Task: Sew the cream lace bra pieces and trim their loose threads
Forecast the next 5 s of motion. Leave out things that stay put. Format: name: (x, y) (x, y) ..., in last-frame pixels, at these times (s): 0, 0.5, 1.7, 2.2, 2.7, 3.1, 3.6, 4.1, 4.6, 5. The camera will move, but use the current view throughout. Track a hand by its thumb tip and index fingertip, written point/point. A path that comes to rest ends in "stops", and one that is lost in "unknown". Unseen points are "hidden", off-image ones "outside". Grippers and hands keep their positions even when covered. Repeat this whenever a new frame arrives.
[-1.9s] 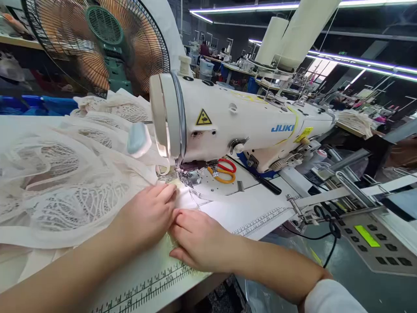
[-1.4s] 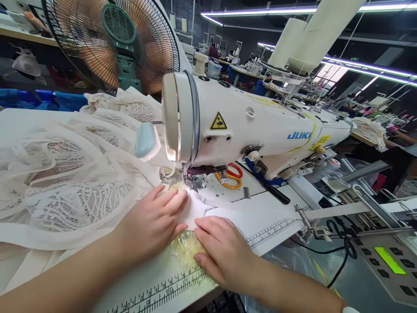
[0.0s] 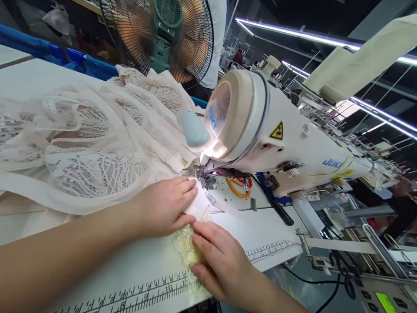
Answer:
cream lace bra piece: (91, 172) (79, 170) (95, 168) (93, 181) (93, 181) (93, 181) (118, 174) (128, 172) (131, 166) (127, 161)
left hand: (194, 214)/(196, 194) (192, 216)/(195, 195) (184, 196)/(193, 185) (188, 192)/(194, 186) (201, 229)/(200, 208) (195, 232)/(201, 210) (191, 234)/(202, 212) (190, 226)/(202, 205) (188, 215)/(200, 200) (187, 202)/(198, 191)
right hand: (196, 269)/(190, 241) (194, 261)/(190, 229) (190, 264)/(187, 231) unknown

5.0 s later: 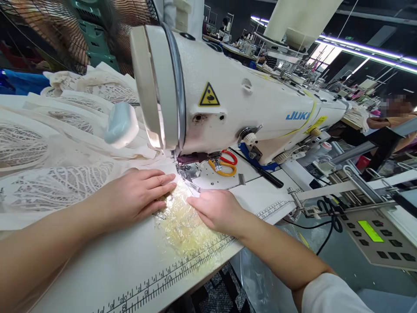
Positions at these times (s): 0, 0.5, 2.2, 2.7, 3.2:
red and yellow handled scissors: (223, 163) (223, 163) hidden hidden outside
cream lace bra piece: (59, 184) (45, 181) (9, 192) outside hidden
left hand: (166, 201)/(178, 187) (164, 194)/(174, 182) (156, 181)/(162, 167) (149, 178)/(153, 173) unknown

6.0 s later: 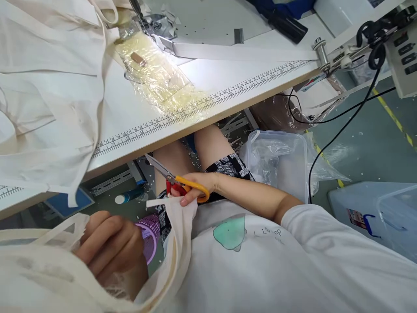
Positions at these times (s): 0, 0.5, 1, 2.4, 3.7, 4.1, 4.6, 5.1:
red and yellow handled scissors: (177, 182) (204, 169) (212, 167) (209, 184) (231, 173) (226, 180) (212, 183) (220, 183)
cream lace bra piece: (98, 283) (175, 197) (196, 198) (190, 204) (198, 207) (193, 210) (181, 207) (190, 206)
left hand: (88, 235)/(140, 204) (145, 199)/(147, 190) (205, 190)/(197, 190) (196, 189)/(194, 191) (184, 191)/(183, 191) (179, 195)/(172, 195) (189, 204)/(186, 179) (195, 188)/(192, 191)
right hand: (185, 216)/(181, 197) (212, 181)/(207, 173) (208, 186)/(215, 176) (215, 188)/(208, 185) (215, 190)/(224, 184) (207, 199)/(223, 184) (207, 198)/(222, 185) (202, 207)/(219, 185)

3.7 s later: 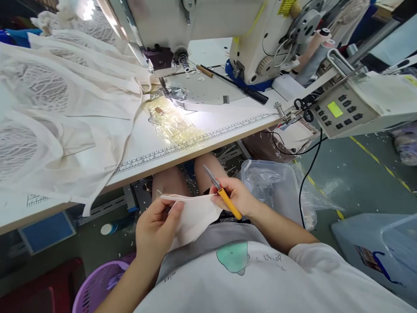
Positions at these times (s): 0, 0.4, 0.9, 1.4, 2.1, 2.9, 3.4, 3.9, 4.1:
red and yellow handled scissors: (220, 190) (216, 194) (205, 196) (211, 197) (211, 192) (223, 200) (226, 199) (225, 186) (219, 185)
cream lace bra piece: (192, 217) (188, 218) (178, 214) (185, 215) (186, 215) (183, 216) (185, 215) (184, 215) (181, 216)
left hand: (182, 202)/(181, 203) (179, 203)/(173, 203) (186, 211)/(185, 190) (191, 199)/(189, 204) (189, 195)/(188, 200) (196, 194)/(195, 200) (193, 194)/(195, 202) (190, 194)/(189, 196) (186, 195)/(184, 196)
right hand: (207, 203)/(215, 199) (200, 208)/(214, 199) (200, 208)/(213, 198) (195, 214)/(211, 200) (198, 208)/(211, 201) (217, 228)/(227, 200) (218, 219)/(235, 201) (209, 213)/(217, 194) (200, 211)/(207, 197)

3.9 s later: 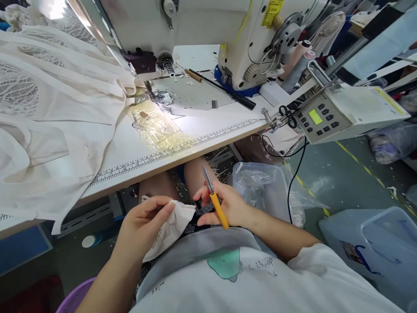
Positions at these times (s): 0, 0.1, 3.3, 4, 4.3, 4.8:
red and yellow handled scissors: (212, 195) (206, 195) (246, 179) (171, 205) (140, 188) (152, 186)
cream lace bra piece: (169, 228) (165, 228) (131, 239) (174, 194) stops
cream lace bra piece: (36, 165) (36, 165) (36, 165) (17, 179) (45, 228) (46, 230)
left hand: (175, 205)/(175, 206) (171, 206)/(170, 207) (144, 262)/(135, 234) (82, 199)/(89, 202) (99, 225)/(112, 213) unknown
right hand: (195, 226)/(204, 203) (184, 225)/(194, 207) (233, 185)/(241, 183) (165, 216)/(172, 208) (109, 212)/(137, 199) (141, 200)/(163, 192)

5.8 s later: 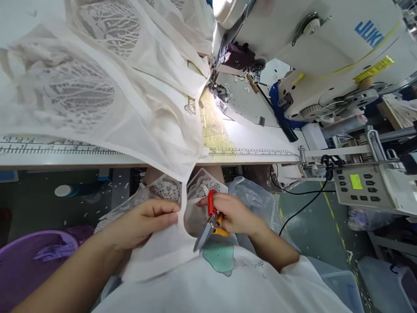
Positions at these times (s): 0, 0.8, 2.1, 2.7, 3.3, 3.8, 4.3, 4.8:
red and yellow handled scissors: (211, 221) (222, 199) (206, 192) (222, 202) (224, 204) (226, 202) (221, 205) (218, 205)
cream lace bra piece: (156, 248) (141, 238) (213, 216) (224, 210) (230, 210) (219, 209) (215, 212) (215, 212)
cream lace bra piece: (85, 100) (96, 120) stops
left hand: (181, 216)/(177, 231) (182, 213)/(181, 224) (204, 222)/(203, 224) (199, 218)/(200, 219) (210, 203)/(203, 208) (207, 203)/(199, 216) stops
right hand: (215, 219)/(205, 219) (221, 224)/(233, 204) (204, 205)/(210, 198) (217, 215)/(222, 212) (213, 210)/(227, 208) (213, 209)/(217, 206) (205, 210)/(209, 207) (201, 211)/(210, 210)

